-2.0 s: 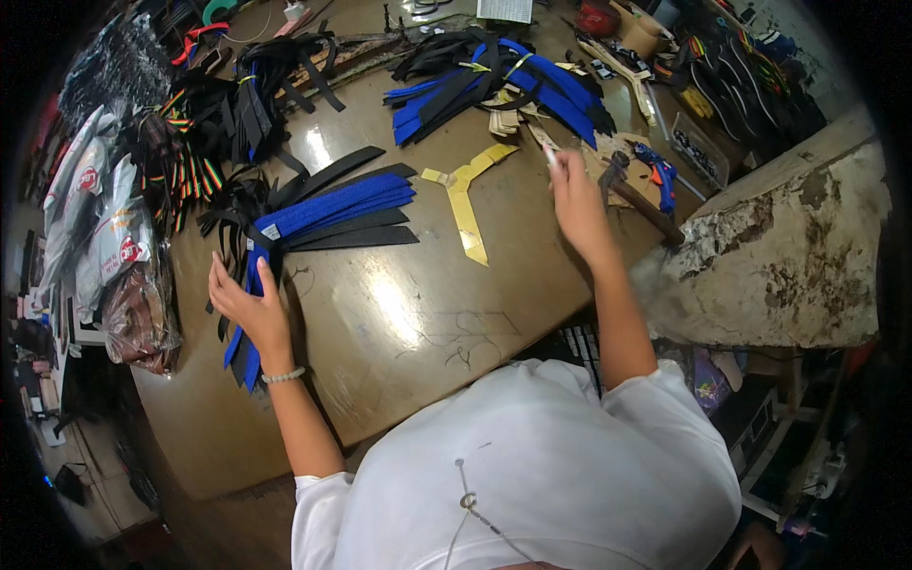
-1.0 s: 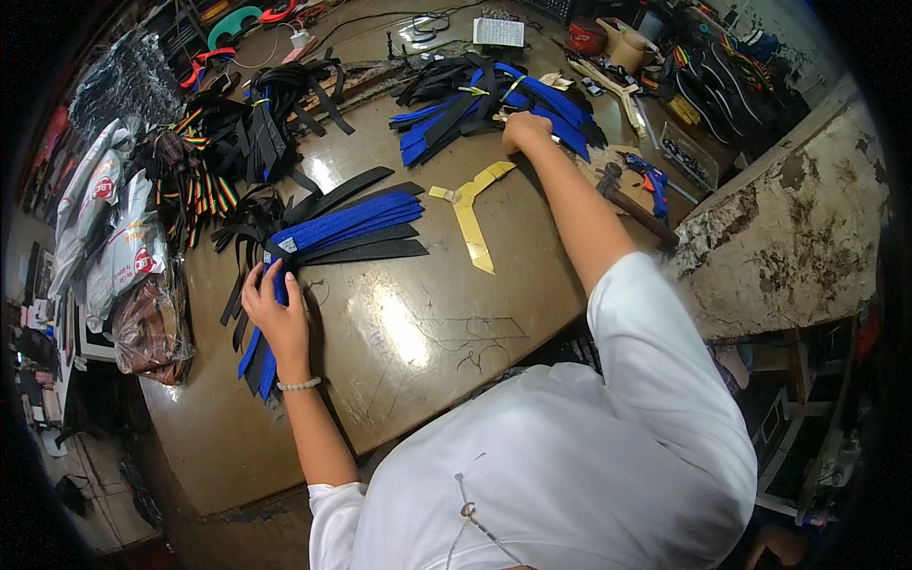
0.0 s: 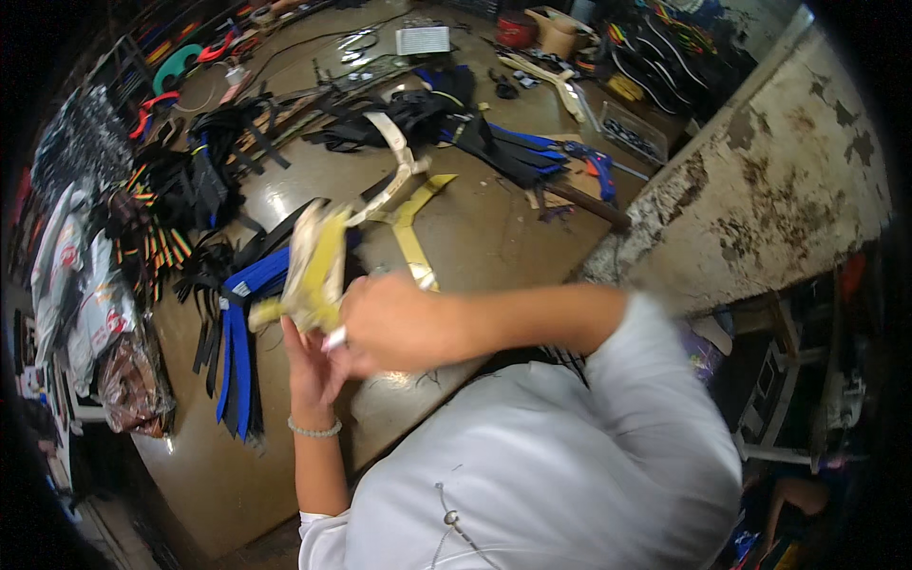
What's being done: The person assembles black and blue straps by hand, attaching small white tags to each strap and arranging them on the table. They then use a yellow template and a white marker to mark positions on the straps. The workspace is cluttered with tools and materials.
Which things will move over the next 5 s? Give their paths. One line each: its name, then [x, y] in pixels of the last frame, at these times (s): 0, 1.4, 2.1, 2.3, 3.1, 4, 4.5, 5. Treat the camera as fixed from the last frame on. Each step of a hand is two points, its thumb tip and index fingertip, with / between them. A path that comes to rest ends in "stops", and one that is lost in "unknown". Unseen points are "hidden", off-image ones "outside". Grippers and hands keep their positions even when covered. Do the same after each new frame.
white marker pen: [335, 338] [579, 205] [565, 179] [536, 148] [365, 79] [423, 231] [427, 229] [338, 272]
stack of yellow and tan Y-shaped templates: [314, 278] [264, 308] [286, 300] [282, 299] [250, 309] [241, 311] [241, 309] [261, 307]
tied bundle of black and blue straps: [449, 121] [449, 121] [449, 121] [449, 121] [334, 92] [252, 146] stops
cream Y-shaped cardboard template: [405, 165] [405, 165] [405, 165] [405, 165] [405, 165] [405, 165] [392, 186] [383, 185]
left hand: [295, 312]/[327, 287] [264, 316]/[275, 309] [296, 313]/[308, 292] [295, 311]/[305, 290] [269, 314]/[273, 290] [248, 318]/[249, 305] [251, 319]/[254, 308] [275, 322]/[272, 305]
right hand: [373, 322]/[376, 287] [567, 207]/[575, 198] [554, 177]/[561, 168] [502, 143]/[513, 140] [324, 108]/[357, 82] [409, 235]/[433, 217] [424, 240]/[427, 220] [314, 289]/[323, 285]

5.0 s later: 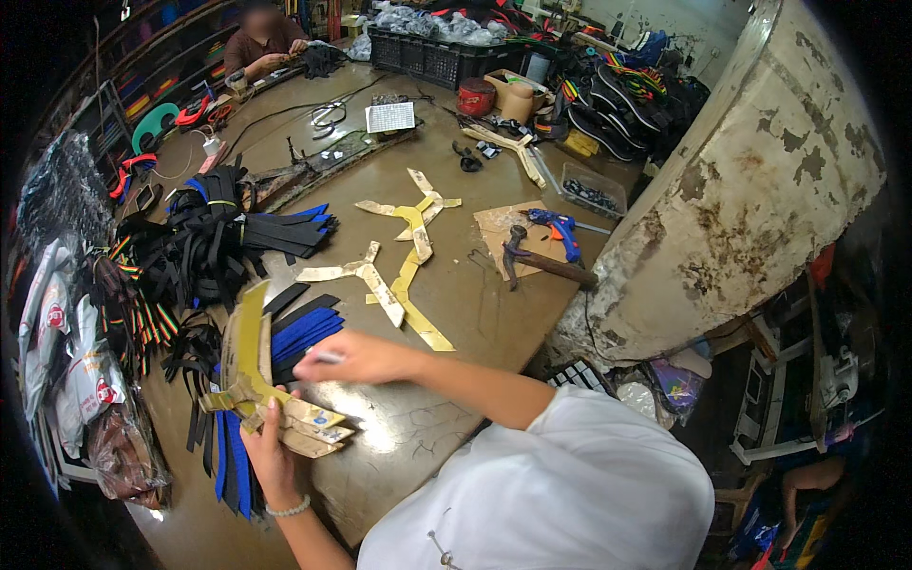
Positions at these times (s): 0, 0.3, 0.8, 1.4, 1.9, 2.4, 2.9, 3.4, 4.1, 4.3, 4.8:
white marker pen: [328, 356] [317, 377] [319, 372] [333, 350] [336, 351] [332, 351] [374, 273] [326, 361] [336, 334] [335, 338] [339, 359]
stack of yellow and tan Y-shaped templates: [256, 390] [279, 380] [278, 374] [276, 366] [280, 374] [270, 379] [252, 384] [277, 374] [286, 373] [288, 376] [286, 390]
left hand: [271, 404]/[266, 387] [280, 399]/[290, 389] [293, 402]/[291, 393] [291, 391]/[298, 381] [291, 390]/[297, 382] [281, 388]/[291, 380] [261, 389]/[270, 368] [284, 388]/[295, 374] [289, 386]/[306, 383] [304, 391]/[305, 382] [309, 403]/[300, 385]
right hand: [308, 373]/[314, 367] [302, 412]/[298, 383] [301, 393]/[304, 376] [313, 377]/[310, 369] [313, 376]/[306, 365] [322, 350]/[327, 347] [355, 304]/[371, 291] [306, 390]/[304, 389] [314, 366]/[310, 361] [317, 366]/[312, 358] [311, 381]/[313, 382]

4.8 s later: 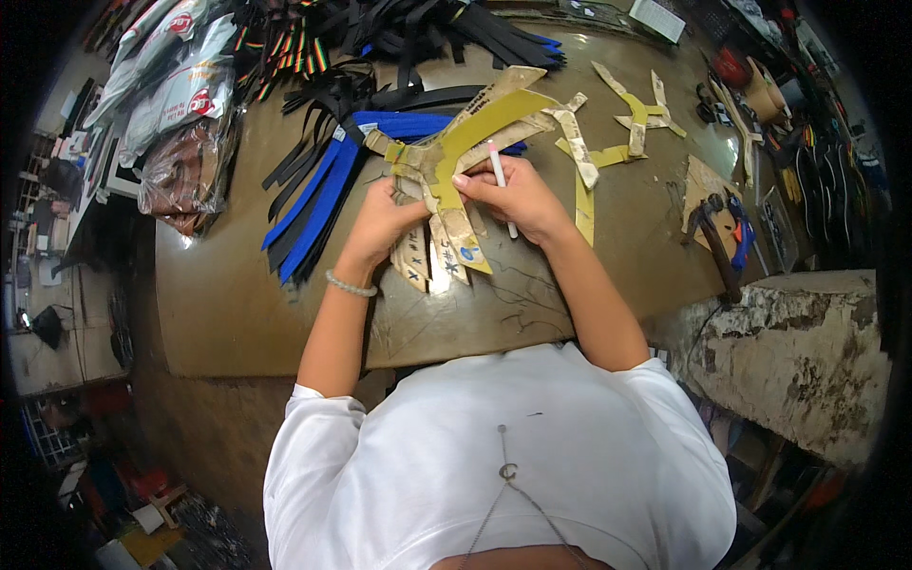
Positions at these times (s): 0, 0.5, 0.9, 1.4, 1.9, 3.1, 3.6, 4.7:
white marker pen: [500, 180] [545, 168] [616, 230] [607, 213] [617, 214] [530, 233] [513, 263] [477, 249]
stack of yellow and tan Y-shaped templates: [435, 171] [440, 125] [563, 108] [586, 102] [590, 92] stops
Y-shaped template, yellow with a tan back: hidden [519, 148] [598, 211] [596, 213] [600, 206] [466, 264] [481, 261] [438, 237]
blue V-shaped strap with white tag: [351, 127] [351, 127] [351, 127] [351, 127] [351, 127] [439, 243] [445, 235] [432, 237]
left hand: [437, 202]/[438, 179] [443, 136]/[452, 144] [572, 123]/[553, 100] [578, 123]/[555, 102] [560, 87]/[540, 79] [426, 254]/[426, 234] [425, 226]/[433, 195] [443, 272]/[436, 250]
right hand: [458, 181]/[455, 184] [519, 178]/[524, 159] [600, 224]/[601, 221] [595, 239]/[608, 207] [612, 219]/[620, 210] [517, 249]/[508, 233] [516, 267]/[501, 242] [470, 258]/[462, 235]

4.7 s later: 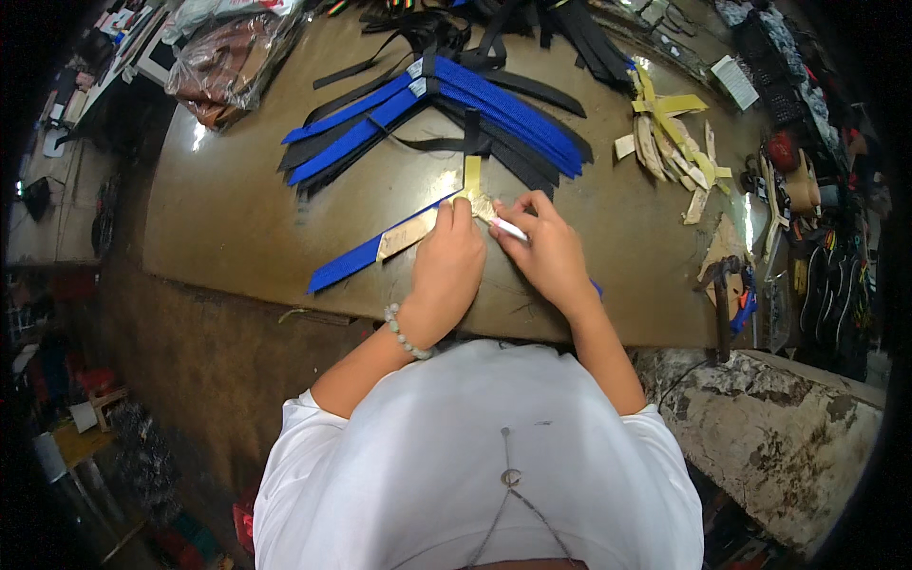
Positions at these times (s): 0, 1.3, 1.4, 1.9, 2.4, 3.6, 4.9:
white marker pen: [509, 228] [585, 303] [578, 303] [574, 315] [604, 292] [523, 157] [400, 259]
left hand: [466, 241]/[466, 216] [534, 261]/[476, 187] [535, 262]/[476, 188] [533, 261]/[476, 190] [528, 274]/[477, 199] [527, 281]/[480, 214] [468, 305]/[437, 253]
right hand: [499, 235]/[498, 210] [557, 264]/[569, 274] [557, 262]/[571, 277] [551, 289]/[568, 292] [570, 271]/[578, 275] [477, 166]/[507, 165] [360, 245]/[386, 247]

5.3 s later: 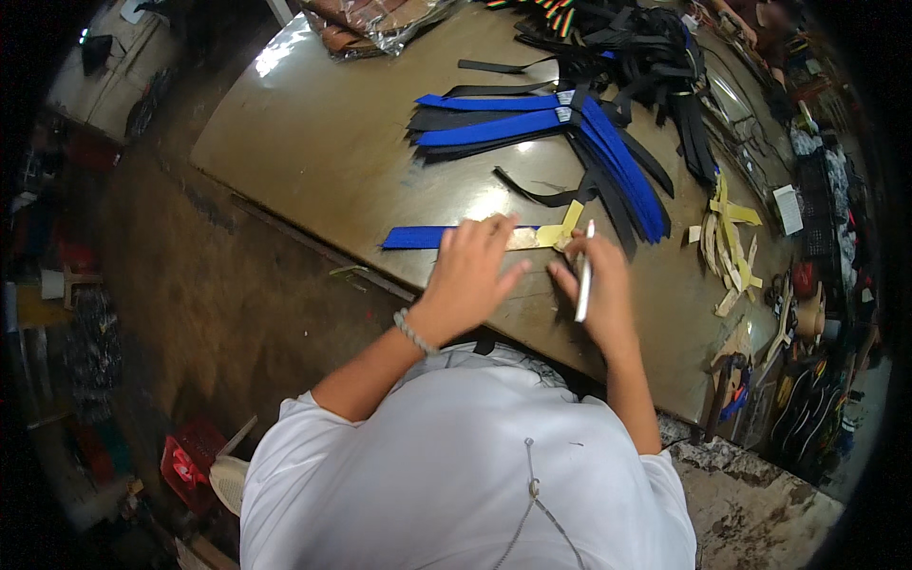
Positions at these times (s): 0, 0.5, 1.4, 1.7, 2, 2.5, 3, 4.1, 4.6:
white marker pen: [584, 274] [665, 346] [625, 361] [574, 353] [588, 272] [593, 287] [593, 294] [669, 298] [627, 199]
Y-shaped template, yellow with a tan back: [560, 237] [654, 294] [600, 315] [540, 314] [565, 231] stops
blue V-shaped strap with white tag: [556, 234] [563, 123] [326, 84] stops
blue V-shaped strap with white tag: [574, 98] [574, 98] [641, 58] [576, 224] [569, 226] [575, 233] stops
left hand: [526, 272]/[517, 231] [484, 142]/[484, 128] [604, 79]/[612, 62] [549, 234]/[558, 217] [531, 252]/[542, 230] [533, 255]/[548, 237] [534, 256]/[545, 240] [594, 304]/[569, 231] [595, 305]/[572, 237]
right hand: [567, 254]/[576, 240] [656, 310]/[658, 328] [606, 349]/[620, 346] [554, 348]/[571, 342] [574, 269]/[587, 255] [580, 278]/[591, 267] [581, 280]/[589, 273] [638, 275]/[643, 294] [587, 193]/[606, 201]

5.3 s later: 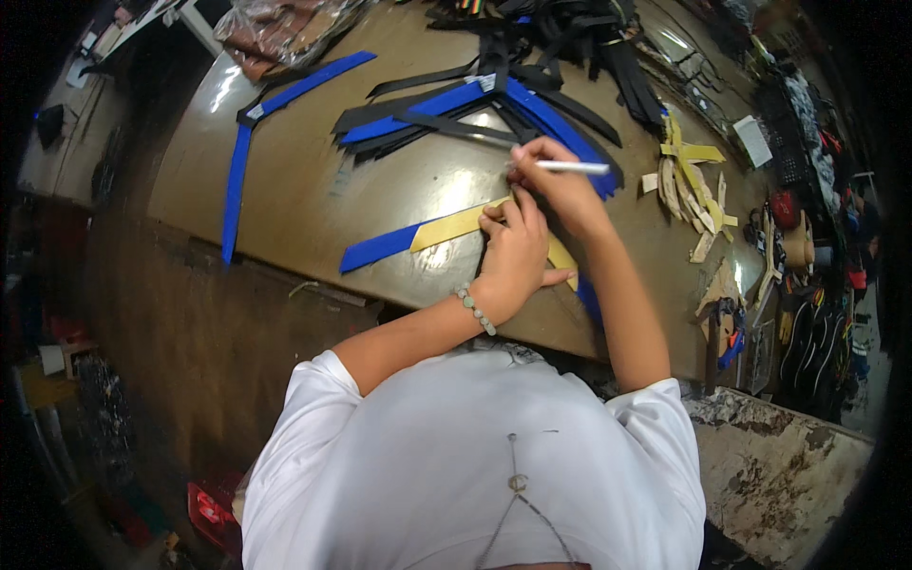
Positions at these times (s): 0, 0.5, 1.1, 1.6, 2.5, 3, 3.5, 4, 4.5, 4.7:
white marker pen: [564, 167] [467, 211] [550, 230] [653, 292] [573, 323] [538, 251] [534, 251] [611, 292] [626, 265] [602, 182]
Y-shaped template, yellow with a tan back: [514, 209] [518, 211] [512, 207] [632, 252] [533, 273] [502, 200] [500, 196] [492, 195] [495, 194] [500, 195]
blue V-shaped strap with white tag: [513, 208] [513, 208] [513, 208] [443, 84] [242, 119] stops
blue V-shaped strap with white tag: [497, 83] [497, 83] [497, 83] [506, 88] [523, 99] [500, 195] stops
left hand: [555, 267]/[519, 204] [494, 292]/[476, 242] [480, 263]/[469, 219] [376, 114]/[369, 104] [497, 120]/[505, 99] [462, 228]/[467, 208] [482, 226]/[475, 220] [541, 245]/[498, 197] [546, 252]/[505, 196] [547, 253]/[507, 196]
right hand: [518, 153]/[528, 161] [424, 209]/[448, 218] [518, 204]/[526, 193] [631, 259]/[639, 270] [553, 302]/[565, 300] [521, 231]/[535, 227] [520, 230]/[525, 215] [588, 254]/[590, 262] [588, 242]/[601, 260] [554, 162]/[574, 183]

